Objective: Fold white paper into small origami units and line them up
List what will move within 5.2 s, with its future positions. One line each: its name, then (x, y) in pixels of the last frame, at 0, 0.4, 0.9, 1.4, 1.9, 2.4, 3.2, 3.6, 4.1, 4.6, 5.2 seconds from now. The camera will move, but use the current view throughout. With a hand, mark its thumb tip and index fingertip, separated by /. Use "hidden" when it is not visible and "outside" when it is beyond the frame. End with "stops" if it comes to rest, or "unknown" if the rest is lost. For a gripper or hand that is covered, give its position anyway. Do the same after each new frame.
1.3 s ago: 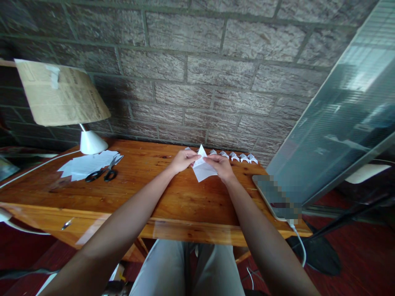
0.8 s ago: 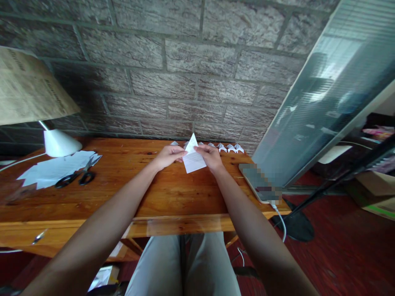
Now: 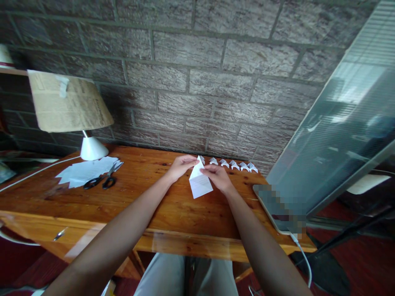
white folded origami paper: (200, 179) (199, 180) (204, 171) (205, 170) (198, 163) (198, 160) (202, 160) (200, 159) (200, 159) (201, 164) (200, 163)
right hand: (201, 170)/(200, 171) (200, 171)/(199, 170) (207, 163)/(207, 163) (208, 162)/(208, 162) (207, 167)/(204, 156) (198, 173)/(197, 170) (205, 162)/(208, 160) (203, 164)/(204, 165) (204, 164)/(204, 166) (204, 164)/(203, 164) (202, 165)/(202, 170)

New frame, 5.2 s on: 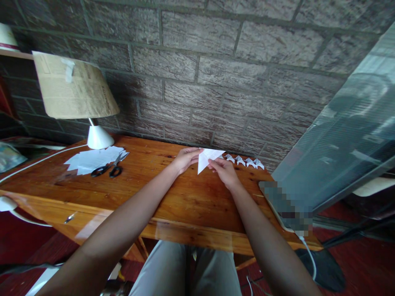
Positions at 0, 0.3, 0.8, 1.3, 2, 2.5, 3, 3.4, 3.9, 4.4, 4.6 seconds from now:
white folded origami paper: (207, 157) (206, 157) (205, 158) (206, 157) (213, 152) (218, 151) (223, 149) (221, 149) (220, 150) (209, 155) (215, 153)
left hand: (204, 151)/(205, 150) (203, 150)/(203, 150) (202, 147)/(198, 152) (206, 152)/(206, 154) (210, 157)/(209, 161) (210, 159)/(208, 160) (209, 161)/(208, 157) (207, 156)/(205, 156) (207, 162)/(206, 158) (206, 158)/(206, 154) (207, 161)/(206, 157)
right hand: (209, 159)/(208, 165) (208, 160)/(208, 165) (207, 160)/(207, 166) (209, 160)/(209, 165) (214, 156)/(213, 162) (219, 153)/(217, 159) (224, 152)/(221, 158) (223, 152)/(221, 159) (221, 153)/(219, 159) (212, 157)/(212, 164) (217, 155)/(216, 161)

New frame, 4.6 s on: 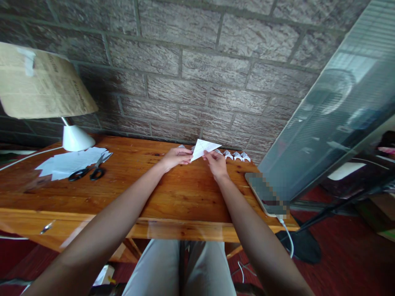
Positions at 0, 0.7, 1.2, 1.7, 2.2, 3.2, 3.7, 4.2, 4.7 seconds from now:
white folded origami paper: (202, 148) (202, 149) (194, 153) (196, 158) (193, 162) (192, 151) (192, 153) (193, 153) (190, 149)
left hand: (195, 157)/(194, 153) (195, 154)/(196, 152) (192, 148)/(191, 146) (196, 156)/(195, 154) (194, 150)/(194, 152) (192, 154)/(191, 148) (194, 155)/(194, 151) (195, 151)/(194, 149) (192, 148)/(191, 147)
right hand: (204, 150)/(203, 156) (203, 151)/(203, 157) (196, 155)/(197, 161) (198, 156)/(197, 156) (195, 160)/(194, 160) (205, 148)/(201, 151) (202, 152)/(203, 150) (201, 152)/(202, 155) (207, 148)/(206, 149)

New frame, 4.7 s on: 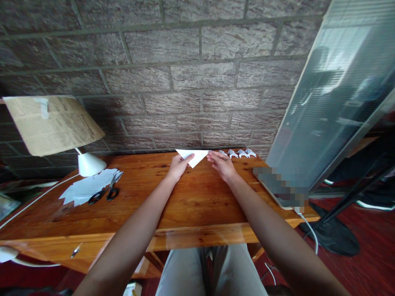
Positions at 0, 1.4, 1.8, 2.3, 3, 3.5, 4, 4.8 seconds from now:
white folded origami paper: (193, 156) (197, 156) (198, 154) (199, 160) (194, 161) (191, 168) (192, 167) (194, 164)
right hand: (209, 153)/(208, 154) (198, 166)/(199, 164) (203, 158)/(204, 156) (203, 158)/(204, 155) (200, 162)/(201, 164) (197, 166)/(198, 168) (199, 165)/(199, 167) (200, 161)/(200, 164)

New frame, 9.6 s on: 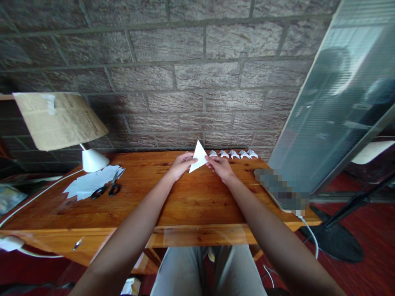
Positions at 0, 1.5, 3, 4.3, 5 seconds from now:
white folded origami paper: (199, 157) (198, 166) (205, 168) (202, 164) (197, 160)
left hand: (199, 160)/(198, 156) (200, 161)/(201, 155) (203, 163)/(205, 161) (200, 159)/(198, 161) (195, 157)/(195, 151)
right hand: (205, 156)/(205, 161) (202, 161)/(201, 159) (205, 157)/(206, 156) (206, 157)/(210, 149) (202, 164)/(201, 157)

